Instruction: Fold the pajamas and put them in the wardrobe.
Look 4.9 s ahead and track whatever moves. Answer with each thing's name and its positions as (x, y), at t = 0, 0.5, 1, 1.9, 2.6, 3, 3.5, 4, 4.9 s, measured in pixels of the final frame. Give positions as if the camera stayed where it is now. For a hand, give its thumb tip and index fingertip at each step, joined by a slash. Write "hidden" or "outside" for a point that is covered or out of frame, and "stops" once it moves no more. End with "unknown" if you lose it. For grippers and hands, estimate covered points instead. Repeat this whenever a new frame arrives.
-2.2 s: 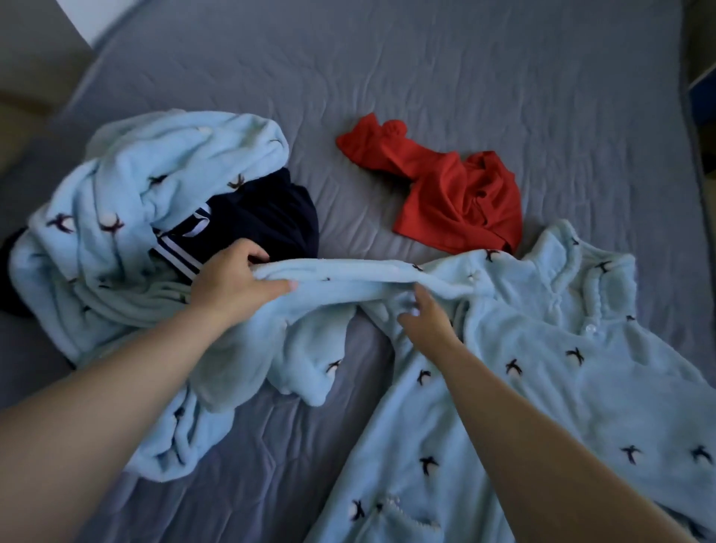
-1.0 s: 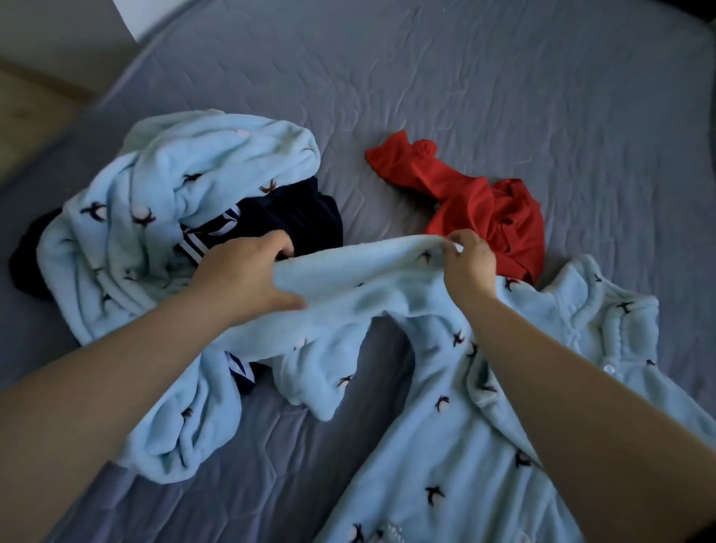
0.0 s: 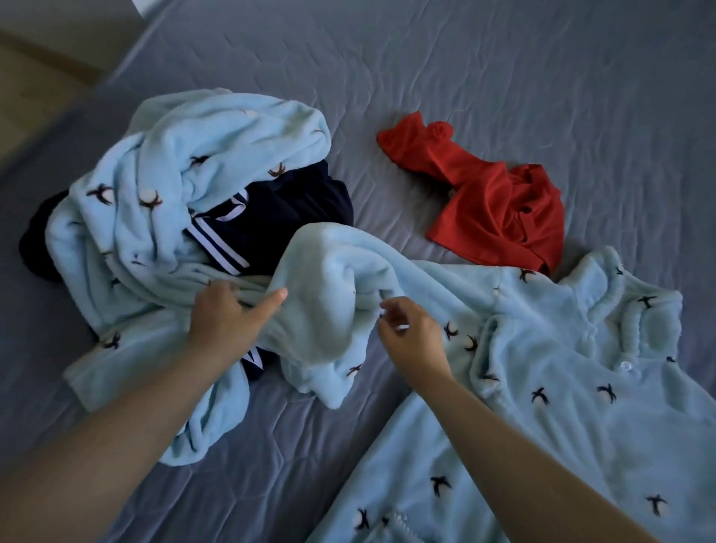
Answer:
light blue fleece pajama top: (531, 425) (512, 423) (491, 395) (489, 406) (473, 404) (438, 398) (415, 404) (594, 452) outside
left hand: (286, 288)/(251, 307) (247, 270)/(245, 270) (211, 176)/(190, 156) (193, 271)/(188, 284) (194, 290)/(174, 258) (178, 289)/(164, 263) (174, 249)/(138, 280) (307, 150)/(287, 180) outside
right hand: (381, 320)/(380, 305) (302, 328)/(313, 282) (344, 288)/(352, 260) (321, 323)/(311, 311) (295, 249)/(299, 228) (164, 278)/(230, 276) (140, 175)/(149, 168) (484, 249)/(469, 236) outside

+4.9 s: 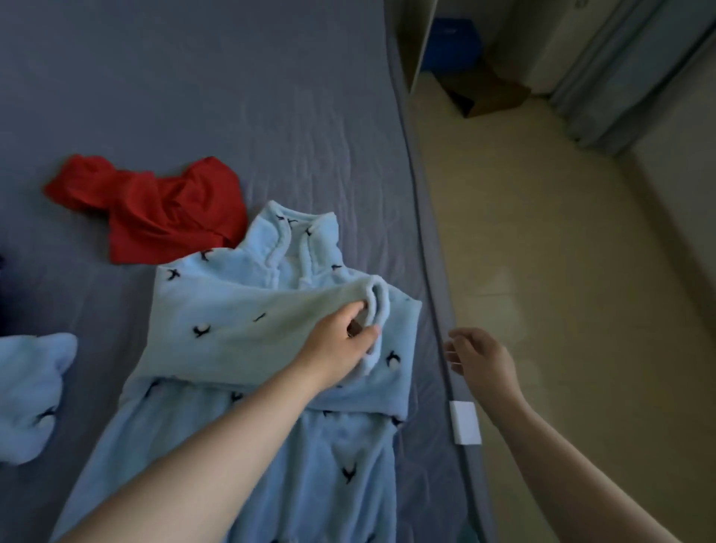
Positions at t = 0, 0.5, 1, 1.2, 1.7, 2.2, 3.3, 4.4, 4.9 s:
light blue fleece pajama top: (268, 386) (275, 388) (284, 371) (284, 370) (266, 381) (220, 537) outside outside outside
left hand: (377, 321)/(373, 318) (301, 362)/(307, 358) (264, 306)/(244, 262) (265, 307)/(231, 241) (247, 299)/(221, 275) (163, 515)/(159, 459) (148, 536)/(152, 503) (231, 498)/(232, 383) (203, 448)/(193, 408)
right hand: (458, 338)/(446, 339) (384, 357)/(395, 339) (334, 313)/(358, 268) (330, 313)/(359, 257) (331, 305)/(343, 286) (318, 534)/(327, 483) (283, 523)/(308, 483) (312, 492)/(346, 400) (313, 461)/(332, 411)

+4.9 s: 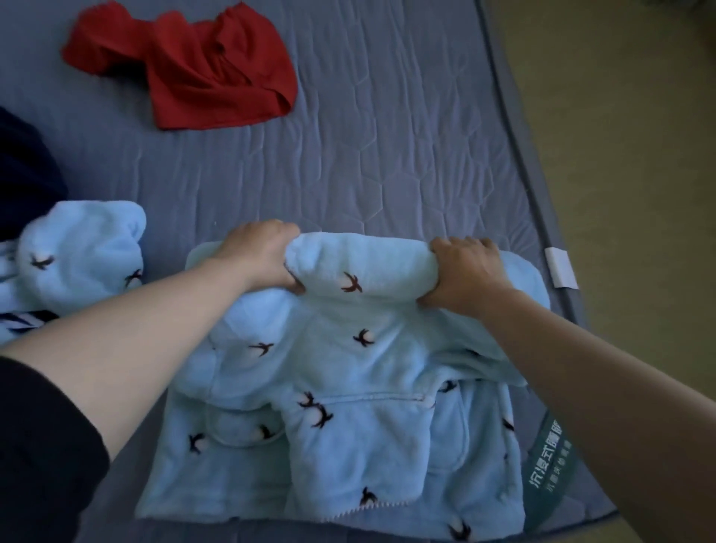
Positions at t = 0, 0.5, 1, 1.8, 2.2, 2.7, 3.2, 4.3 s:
light blue fleece pajama top: (352, 375) (357, 380) (343, 420) (337, 421) (334, 413) (336, 448) hidden hidden
left hand: (305, 290)/(290, 250) (267, 349)/(278, 319) (297, 418)/(267, 417) (282, 446)/(233, 434) (322, 451)/(316, 446) (304, 472)/(296, 434) unknown
right hand: (420, 299)/(431, 253) (450, 387)/(465, 346) (415, 449)/(442, 462) (372, 430)/(406, 329) (337, 422)/(347, 323) (332, 428)/(350, 353) unknown

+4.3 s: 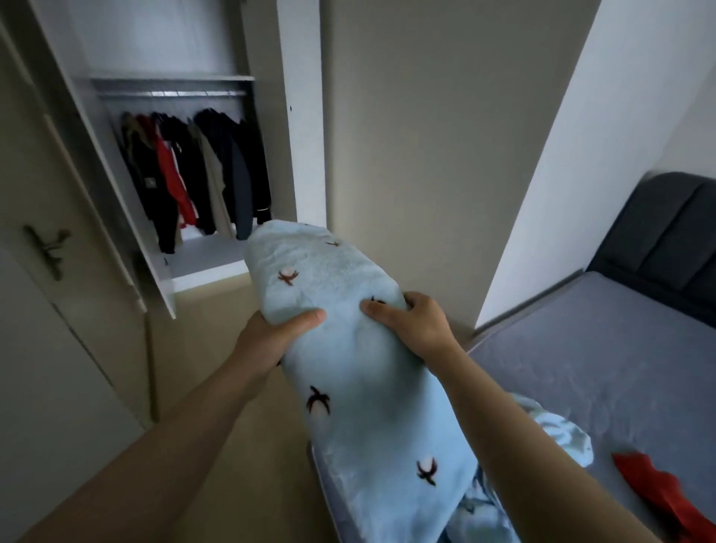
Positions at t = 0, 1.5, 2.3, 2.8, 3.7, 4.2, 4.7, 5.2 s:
light blue fleece pajama top: (358, 375) (184, 101) (174, 72) (170, 56) (138, 62) (136, 68) (127, 61) (121, 59)
left hand: (324, 312)/(312, 302) (176, 100)/(170, 98) (165, 66)/(161, 64) (153, 41)/(150, 40) (121, 45)/(120, 46) (119, 41)/(100, 38) (124, 57)/(114, 46) (116, 59)/(102, 49)
right hand: (363, 304)/(378, 309) (202, 96)/(215, 107) (184, 65)/(192, 72) (170, 41)/(176, 49) (138, 43)/(146, 56) (137, 52)/(145, 62) (125, 47)/(131, 47) (123, 58)/(125, 50)

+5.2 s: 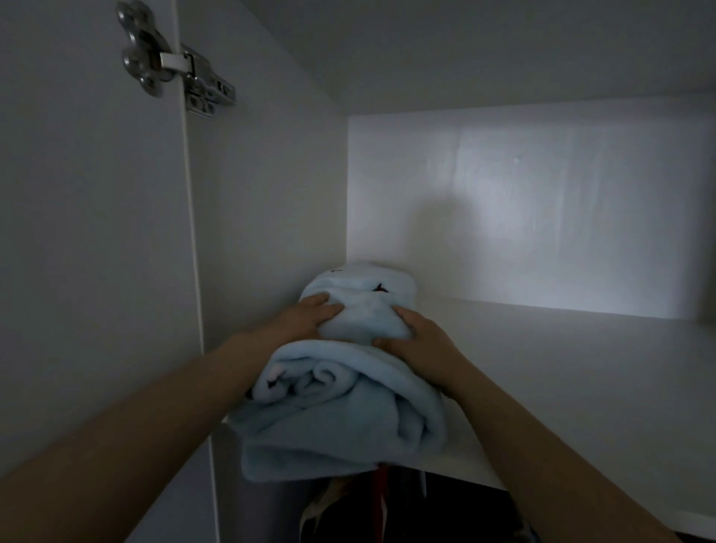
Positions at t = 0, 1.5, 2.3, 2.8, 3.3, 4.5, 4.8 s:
light blue fleece pajama top: (347, 364) (339, 326) (280, 509) hidden hidden hidden hidden
left hand: (346, 341)/(333, 296) (303, 344)/(289, 315) unknown
right hand: (371, 337)/(392, 301) (340, 355)/(361, 313) unknown

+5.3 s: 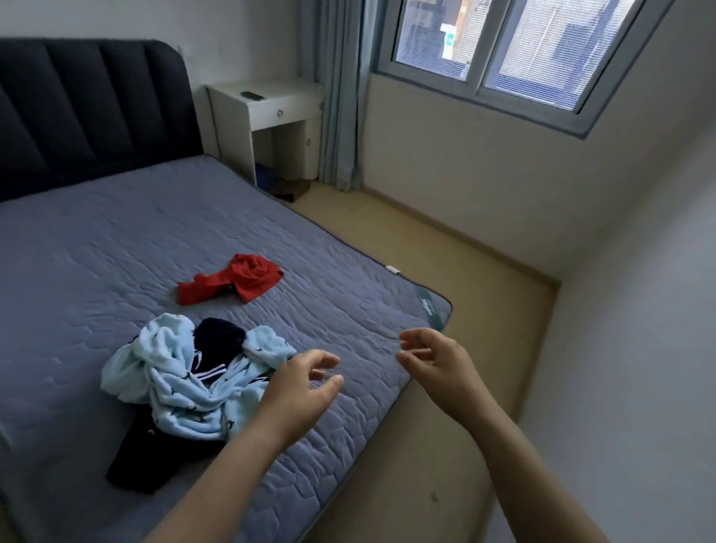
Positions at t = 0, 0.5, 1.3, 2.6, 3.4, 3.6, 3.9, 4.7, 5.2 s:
light blue fleece pajama pants: (185, 383) (185, 383) (185, 383) (201, 396) (205, 390) (211, 383) (214, 384) (239, 394) (240, 388)
left hand: (341, 377)/(342, 363) (319, 316)/(316, 310) (265, 351)/(261, 345) (181, 430)/(171, 437) (183, 410)/(173, 419) (206, 390)/(185, 404) (230, 395)/(205, 407) (240, 392)/(234, 404) (223, 372)/(213, 357)
right hand: (397, 351)/(398, 337) (361, 294)/(360, 286) (298, 309)/(293, 307) (190, 389)/(188, 391) (256, 389)/(262, 391) (277, 384)/(283, 385) (252, 367)/(255, 365) (289, 375)/(290, 371) (249, 366)/(242, 362)

